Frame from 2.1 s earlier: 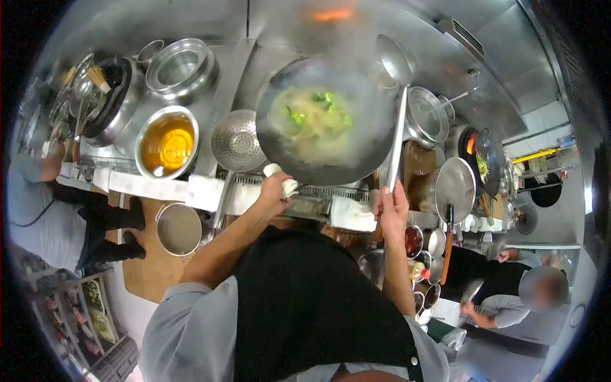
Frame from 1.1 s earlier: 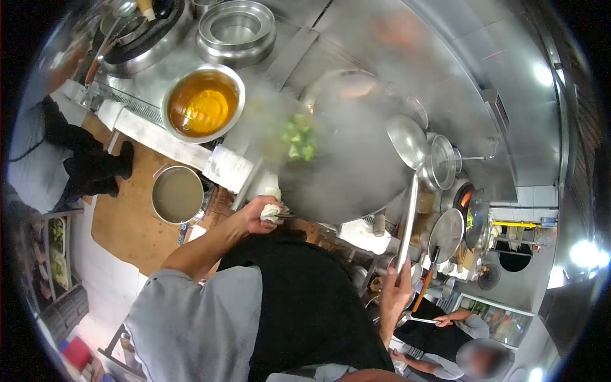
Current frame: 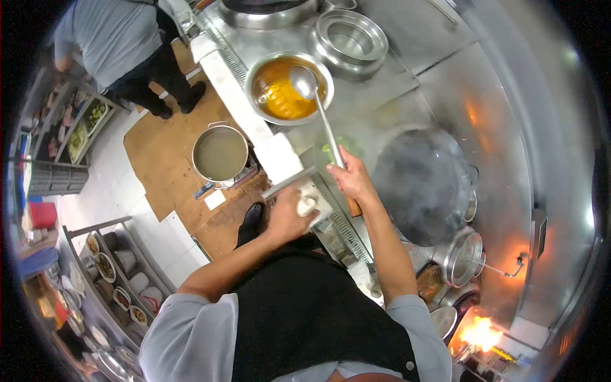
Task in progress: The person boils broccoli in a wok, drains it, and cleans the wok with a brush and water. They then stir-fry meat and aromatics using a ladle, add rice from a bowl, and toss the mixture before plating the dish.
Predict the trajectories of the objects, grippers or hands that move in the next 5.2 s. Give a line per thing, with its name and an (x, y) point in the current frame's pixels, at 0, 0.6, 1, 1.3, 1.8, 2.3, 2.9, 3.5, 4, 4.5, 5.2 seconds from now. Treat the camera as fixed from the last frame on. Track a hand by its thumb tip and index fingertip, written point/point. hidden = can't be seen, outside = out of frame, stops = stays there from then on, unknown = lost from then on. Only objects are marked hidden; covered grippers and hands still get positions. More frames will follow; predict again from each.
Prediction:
long steel ladle with wooden handle: (328, 134) (388, 189) (438, 259) (425, 237) (433, 296) outside outside outside (432, 284) (435, 325) (363, 372)
small white cloth: (306, 204) (287, 184) (277, 185) (355, 189) (285, 195) (316, 218) (309, 306) (334, 297) (381, 260) (357, 298) (378, 322)
perforated steel strainer with handle: (339, 153) (346, 151) (351, 133) (416, 145) (339, 119) (346, 165) stops
green broccoli florets: (336, 150) (343, 154) (348, 136) (410, 142) (421, 185) stops
left hand: (315, 212)/(307, 195) (299, 186)/(300, 188) (289, 190)/(298, 180) (356, 200)/(364, 190) (290, 202)/(293, 192) (316, 231)/(322, 208) (302, 314)/(310, 304) (327, 303)/(338, 295) (376, 264)/(388, 255) (353, 302)/(361, 293) (385, 339)/(392, 334)
right hand: (330, 168)/(332, 149) (382, 232)/(377, 215) (409, 277)/(415, 270) (389, 258)/(405, 248) (397, 302)/(411, 297) outside outside outside (412, 303)/(419, 292) (399, 346)/(419, 343) (342, 379)/(353, 379)

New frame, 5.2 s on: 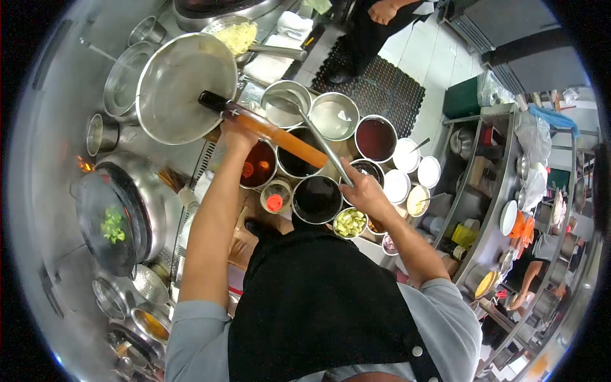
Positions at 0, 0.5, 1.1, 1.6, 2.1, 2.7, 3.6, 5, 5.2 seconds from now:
large black wok: (108, 221) (108, 221) (108, 221) (108, 221) (108, 221) (118, 243) (110, 233) (126, 256) (110, 239)
long steel ladle with wooden handle: (323, 145) (325, 144) (320, 137) (153, 225) (115, 249) (113, 249) (128, 265) (129, 283) (132, 279)
small white cloth: (224, 174) (256, 113) (224, 214) (195, 286) (142, 293) (155, 296) (137, 282) (164, 306) (134, 287)
green broccoli florets: (113, 225) (113, 225) (113, 225) (113, 225) (113, 225) (109, 234) (114, 234) (106, 244) (120, 242)
left hand: (259, 122)/(248, 113) (249, 107)/(250, 105) (231, 214)/(219, 207) (202, 287)/(193, 284) (131, 294)/(139, 285) (153, 291)/(153, 290) (133, 279)/(135, 278) (160, 300)/(162, 298) (130, 284)/(132, 283)
right hand: (344, 189)/(344, 158) (349, 186)/(345, 156) (348, 182)/(339, 157) (197, 275)/(191, 248) (138, 266)/(126, 245) (142, 260)/(122, 245) (155, 270)/(133, 261) (160, 294)/(139, 276) (157, 286)/(139, 269)

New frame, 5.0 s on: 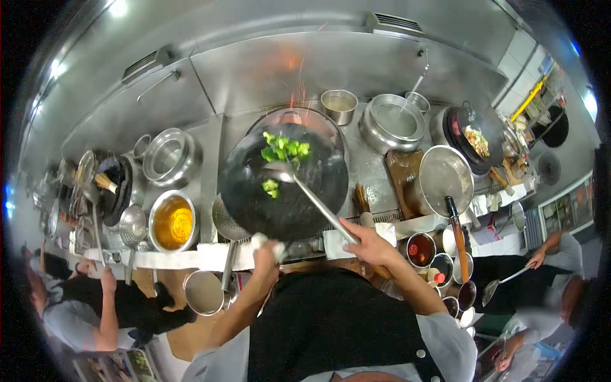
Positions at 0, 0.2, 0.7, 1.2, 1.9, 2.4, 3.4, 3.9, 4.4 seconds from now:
large black wok: (284, 181) (288, 156) (289, 157) (285, 159) (297, 157) (301, 234) (324, 381) outside (314, 369)
long steel ladle with wooden handle: (320, 205) (311, 206) (297, 217) (301, 210) (330, 200) (289, 312) outside hidden outside
small white cloth: (268, 246) (271, 204) (261, 204) (259, 210) (260, 199) (234, 301) outside outside outside
green broccoli florets: (284, 153) (283, 170) (275, 173) (279, 166) (282, 156) (258, 227) hidden hidden hidden
left hand: (275, 240)/(277, 241) (274, 199)/(274, 199) (265, 200)/(268, 201) (264, 204)/(263, 205) (264, 196)/(263, 196) (239, 293)/(239, 290) outside outside outside
right hand: (345, 247)/(341, 217) (338, 239)/(333, 212) (319, 257)/(315, 227) (332, 251)/(327, 221) (324, 241)/(336, 217) (270, 343)/(289, 324) outside unknown

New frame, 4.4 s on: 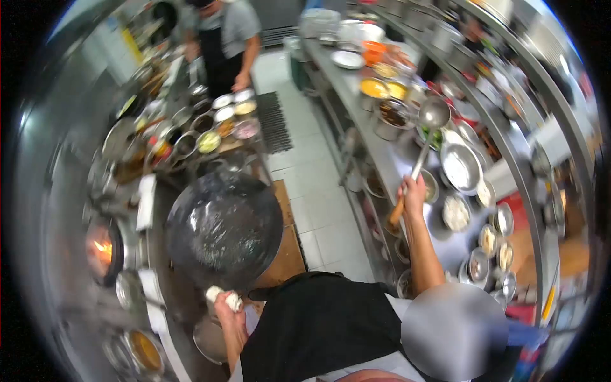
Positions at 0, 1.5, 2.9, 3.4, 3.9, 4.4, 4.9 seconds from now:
large black wok: (224, 230) (100, 249) stops
long steel ladle with wooden handle: (419, 160) (93, 208) (100, 178) (94, 208) (133, 182) stops
small white cloth: (225, 298) (101, 259) (124, 273) (118, 275) (148, 310) (124, 281) (108, 260)
bamboo wok brush: (132, 200) (132, 200) (132, 200) (132, 200) (132, 200) (135, 194) (99, 264)
left hand: (226, 292)/(225, 294) (100, 256)/(101, 258) (121, 268)/(124, 271) (115, 269)/(117, 271) (148, 302)/(148, 310) (121, 272)/(124, 276) (102, 262)/(110, 257)
right hand: (406, 177)/(409, 176) (91, 208)/(92, 207) (96, 181)/(96, 181) (89, 204)/(91, 203) (136, 187)/(133, 183) (135, 194)/(136, 189) (101, 261)/(102, 258)

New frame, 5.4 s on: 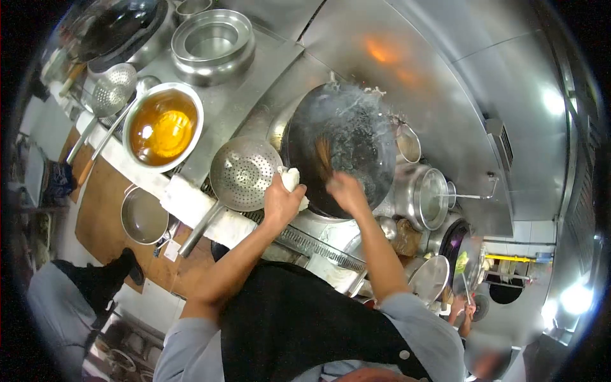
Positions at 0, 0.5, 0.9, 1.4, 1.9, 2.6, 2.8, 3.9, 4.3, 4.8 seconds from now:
large black wok: (340, 149) (341, 150) (340, 151) (341, 151) (347, 153) (332, 148) (340, 155) (354, 172) (348, 157) (344, 159)
small white cloth: (293, 186) (294, 188) (293, 190) (293, 189) (298, 195) (267, 165) (285, 170) (311, 211) (307, 207) (189, 218)
bamboo wok brush: (326, 160) (332, 182) (345, 168) (318, 188) (308, 172) (363, 276) (362, 305) (394, 189) (350, 251) (350, 251)
left hand: (303, 186)/(286, 178) (307, 186)/(288, 182) (303, 189)/(285, 182) (303, 188)/(292, 184) (312, 190)/(302, 189) (278, 172)/(277, 170) (295, 180)/(291, 170) (321, 216)/(314, 197) (319, 205)/(313, 202) (200, 230)/(192, 213)
right hand: (333, 185)/(336, 175) (343, 204)/(347, 192) (356, 190)/(358, 183) (341, 214)/(340, 200) (328, 205)/(326, 198) (354, 305)/(365, 298) (352, 329)/(362, 324) (387, 226)/(388, 224) (356, 286)/(365, 283) (357, 293)/(367, 290)

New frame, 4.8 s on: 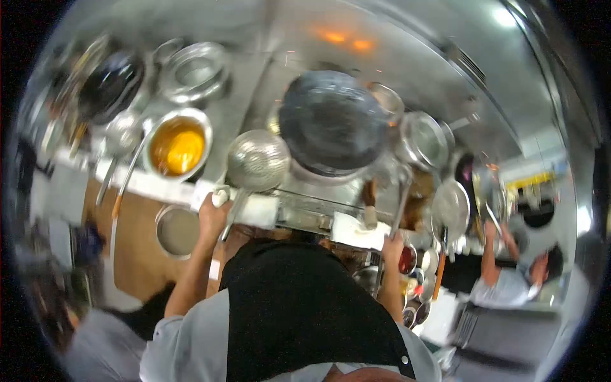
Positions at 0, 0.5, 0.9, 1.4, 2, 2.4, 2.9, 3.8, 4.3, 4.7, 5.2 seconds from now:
long steel ladle with wooden handle: (397, 220) (338, 142) (221, 159) (220, 162) (372, 157) hidden hidden (205, 243) (207, 251) (309, 196) (377, 165)
small white cloth: (220, 197) (207, 256) (221, 302) (223, 315) (252, 288) (245, 355) outside outside (181, 344) (221, 168) (301, 96)
small steel bowl of meat and aromatics: hidden hidden hidden hidden hidden hidden outside outside (184, 325) (255, 168) (319, 113)
left hand: (230, 202)/(221, 194) (210, 256)/(210, 245) (225, 302)/(223, 303) (228, 311)/(231, 318) (259, 289)/(246, 284) (249, 352)/(245, 355) outside outside (187, 340)/(181, 335) (234, 176)/(222, 166) (309, 108)/(296, 99)
right hand: (385, 236)/(394, 231) (328, 201)/(331, 181) (218, 186)/(215, 171) (220, 185)/(219, 183) (385, 188)/(383, 174) (360, 214)/(373, 199) (258, 245)/(251, 247) (205, 261)/(207, 258) (222, 270)/(214, 269) (336, 234)/(327, 230) (396, 187)/(387, 179)

